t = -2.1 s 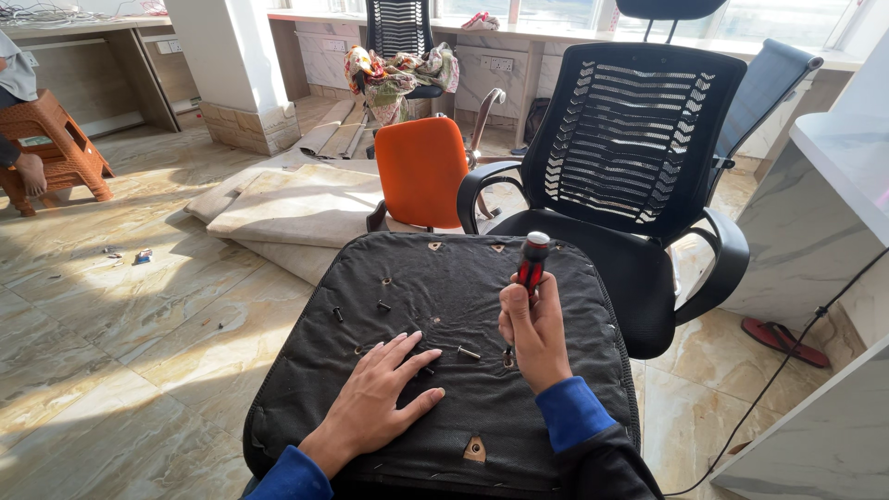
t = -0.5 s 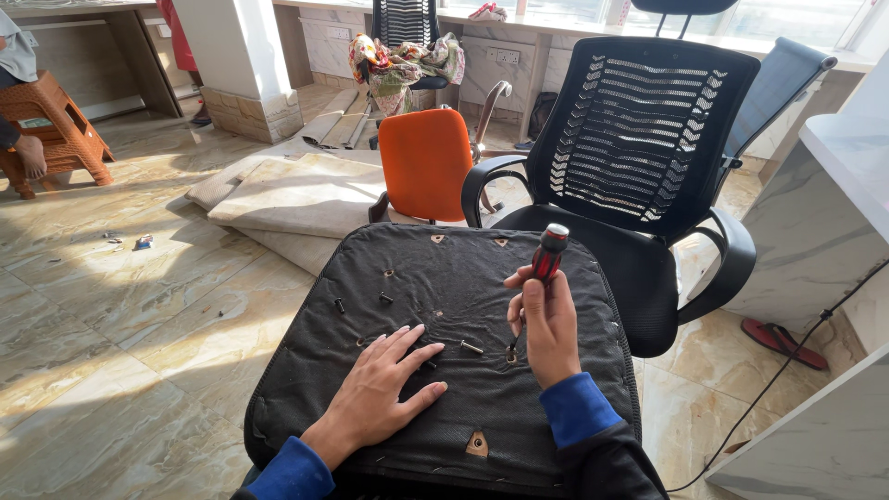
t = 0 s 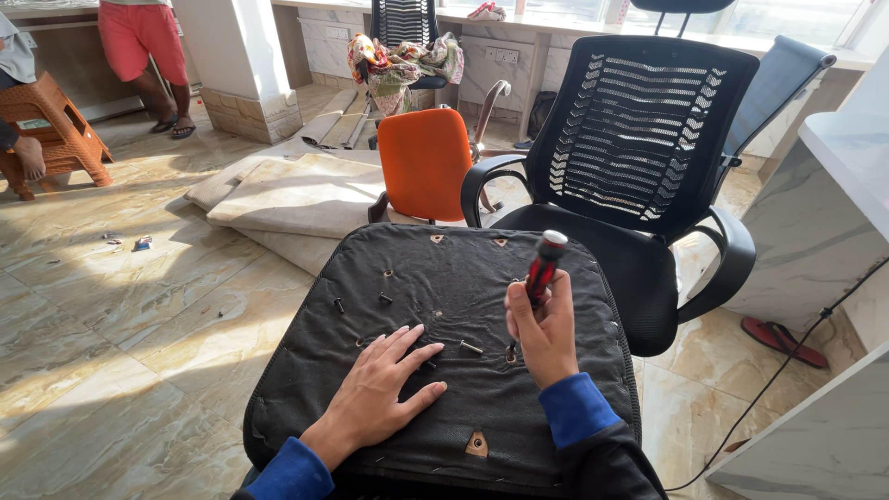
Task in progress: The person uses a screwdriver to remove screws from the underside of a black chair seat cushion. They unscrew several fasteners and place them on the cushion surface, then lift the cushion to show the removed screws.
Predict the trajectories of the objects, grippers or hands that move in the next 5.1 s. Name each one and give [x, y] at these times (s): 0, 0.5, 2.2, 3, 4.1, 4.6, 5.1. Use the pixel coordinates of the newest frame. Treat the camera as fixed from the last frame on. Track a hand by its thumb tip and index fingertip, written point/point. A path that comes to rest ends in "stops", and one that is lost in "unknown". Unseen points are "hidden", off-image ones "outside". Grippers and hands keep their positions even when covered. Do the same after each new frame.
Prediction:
right hand: [520, 283]/[524, 279] [534, 279]/[526, 274] [534, 276]/[530, 271] [527, 281]/[527, 272] [547, 284]/[531, 271] [553, 282]/[533, 272] [545, 282]/[529, 267]

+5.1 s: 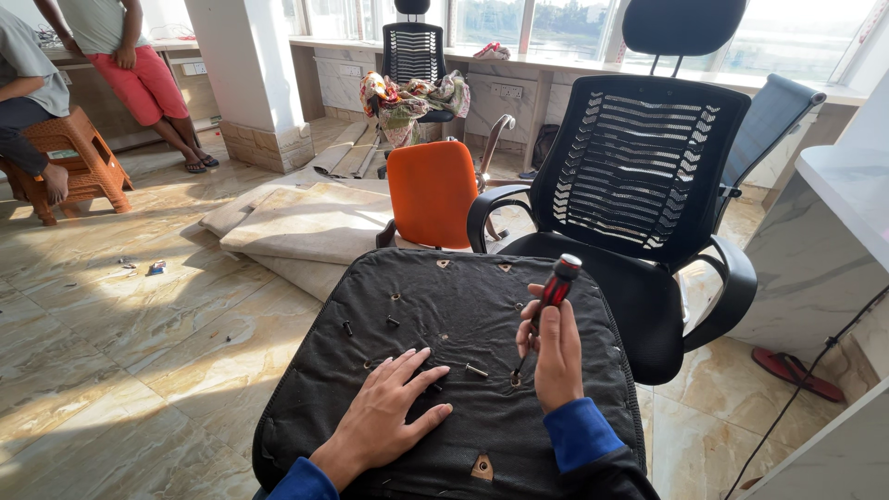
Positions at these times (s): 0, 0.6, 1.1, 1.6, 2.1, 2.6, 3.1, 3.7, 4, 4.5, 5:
right hand: [549, 308]/[534, 294] [530, 312]/[524, 308] [536, 308]/[534, 306] [544, 307]/[531, 305] [546, 307]/[533, 302] [549, 309]/[530, 298] [557, 311]/[539, 300] [545, 312]/[532, 298] [550, 311]/[533, 297] [555, 311]/[531, 299] [560, 312]/[547, 301]

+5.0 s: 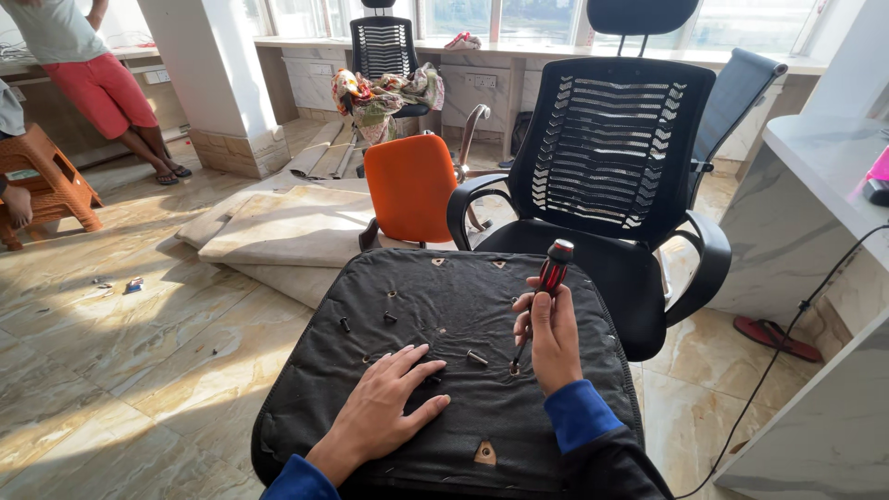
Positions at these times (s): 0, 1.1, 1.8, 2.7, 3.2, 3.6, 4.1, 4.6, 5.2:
red and black screwdriver: [545, 289] [708, 355] [701, 355] [701, 363] [705, 363] [702, 362] [705, 366] [712, 363] [697, 354]
left hand: [446, 403]/[440, 364] [555, 467]/[551, 415] stops
right hand: [542, 293]/[529, 284] [718, 356]/[675, 343] [701, 361]/[679, 345] [691, 364]/[674, 357] [700, 360]/[675, 349] [684, 360]/[674, 354] [698, 363]/[671, 352] [713, 366]/[679, 346] [695, 366]/[677, 345]

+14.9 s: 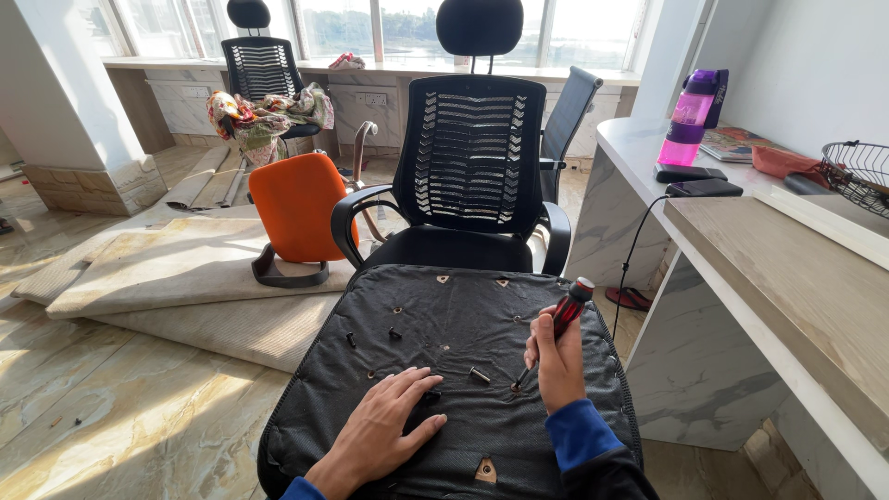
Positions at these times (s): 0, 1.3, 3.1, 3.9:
red and black screwdriver: [558, 321] [555, 321] [550, 315] [522, 322]
right hand: [548, 313]/[540, 309] [546, 316]/[535, 314] [547, 317]/[532, 305] [511, 329]/[517, 319]

